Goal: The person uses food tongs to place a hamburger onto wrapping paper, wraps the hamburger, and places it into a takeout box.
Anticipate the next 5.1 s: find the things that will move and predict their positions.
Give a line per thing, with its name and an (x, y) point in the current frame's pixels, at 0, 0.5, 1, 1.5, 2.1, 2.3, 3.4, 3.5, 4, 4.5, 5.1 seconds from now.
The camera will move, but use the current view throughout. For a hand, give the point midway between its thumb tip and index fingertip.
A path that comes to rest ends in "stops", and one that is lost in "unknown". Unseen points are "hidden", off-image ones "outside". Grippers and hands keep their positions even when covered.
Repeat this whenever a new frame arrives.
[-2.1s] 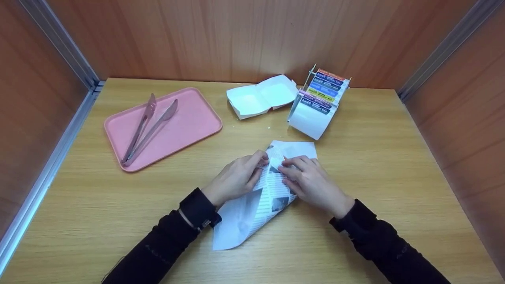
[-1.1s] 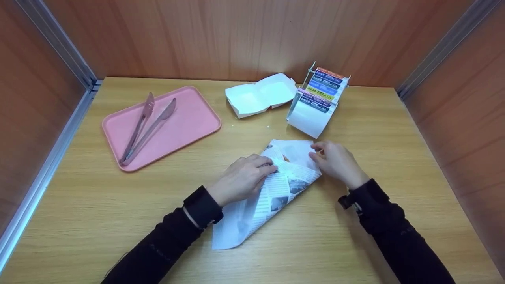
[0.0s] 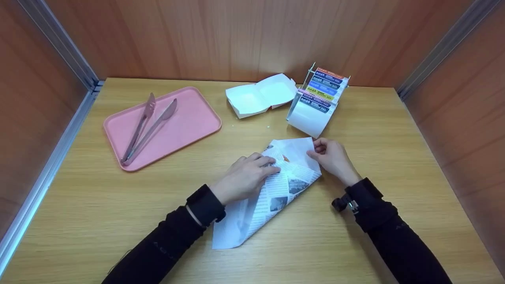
right hand: (306, 151) (299, 147) (282, 162) (282, 168) (307, 168) (306, 173) (300, 170) (296, 169) (289, 166) (306, 179) (281, 175)

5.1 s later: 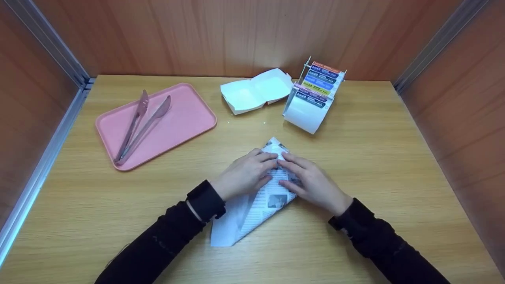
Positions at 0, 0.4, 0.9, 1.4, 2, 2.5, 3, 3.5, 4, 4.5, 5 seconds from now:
left hand: (272, 172) (265, 143) (268, 138) (268, 141) (265, 138) (263, 140) (261, 140) (232, 172) (220, 208) (230, 200) (258, 171)

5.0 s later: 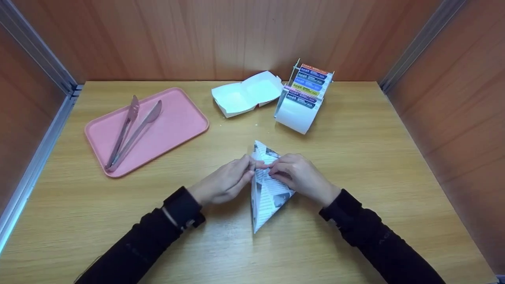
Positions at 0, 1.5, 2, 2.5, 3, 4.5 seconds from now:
left hand: (252, 173) (258, 162) (254, 161) (260, 156) (261, 157) (235, 170)
right hand: (267, 177) (277, 202) (281, 193) (284, 175) (276, 171) (256, 182)

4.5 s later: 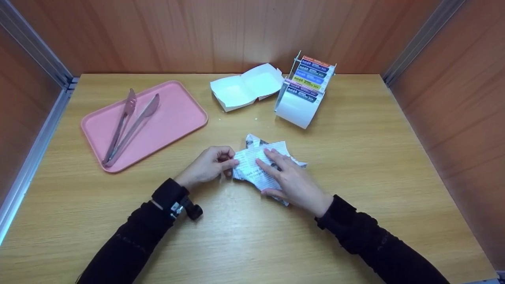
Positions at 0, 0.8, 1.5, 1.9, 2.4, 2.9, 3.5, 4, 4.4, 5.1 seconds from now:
hamburger in newsprint wrapping paper: (266, 168) (264, 169) (261, 170) (257, 169) (254, 169) (252, 170) (243, 167) (240, 164) (239, 163) (236, 159)
left hand: (234, 165) (228, 171) (226, 168) (225, 161) (226, 152) (252, 163) (247, 162) (250, 161) (248, 161) (246, 157)
right hand: (256, 177) (257, 183) (257, 179) (255, 178) (255, 179) (257, 174) (255, 173) (254, 173) (272, 153) (315, 104)

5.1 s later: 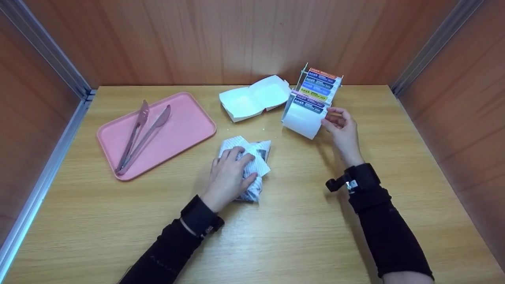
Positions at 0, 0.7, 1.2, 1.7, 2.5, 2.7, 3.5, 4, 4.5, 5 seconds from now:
dark label sticker: (309, 106) (307, 107) (306, 105) (306, 100) (279, 142) (272, 150) (266, 157) (265, 159) (260, 160) (257, 159)
right hand: (322, 115) (319, 114) (317, 113) (316, 105) (292, 140) (285, 147) (279, 157) (276, 161) (266, 160) (260, 162)

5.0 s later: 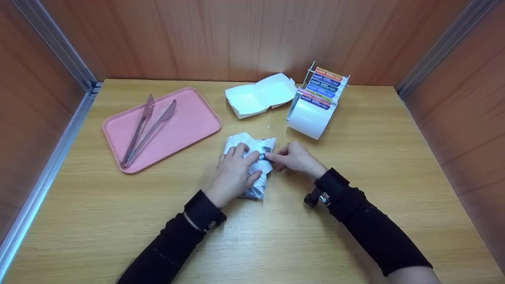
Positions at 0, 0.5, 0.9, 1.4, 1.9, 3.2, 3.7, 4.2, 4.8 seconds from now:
hamburger in newsprint wrapping paper: (248, 165) (248, 164) (248, 164) (245, 164) (240, 164) (217, 166) (210, 169) (206, 169) (205, 170)
white clamshell takeout box: (261, 95) (261, 95) (261, 95) (261, 95) (261, 95) (258, 111) (266, 122) (262, 131) (264, 148)
dark label sticker: (262, 156) (262, 156) (260, 156) (256, 156) (256, 154) (232, 155) (224, 164) (218, 168) (218, 167)
left hand: (257, 166) (256, 166) (256, 165) (252, 164) (248, 162) (224, 163) (213, 167) (202, 169) (205, 168)
right hand: (265, 160) (260, 157) (257, 157) (256, 158) (264, 136) (266, 134) (276, 147) (281, 152) (284, 171)

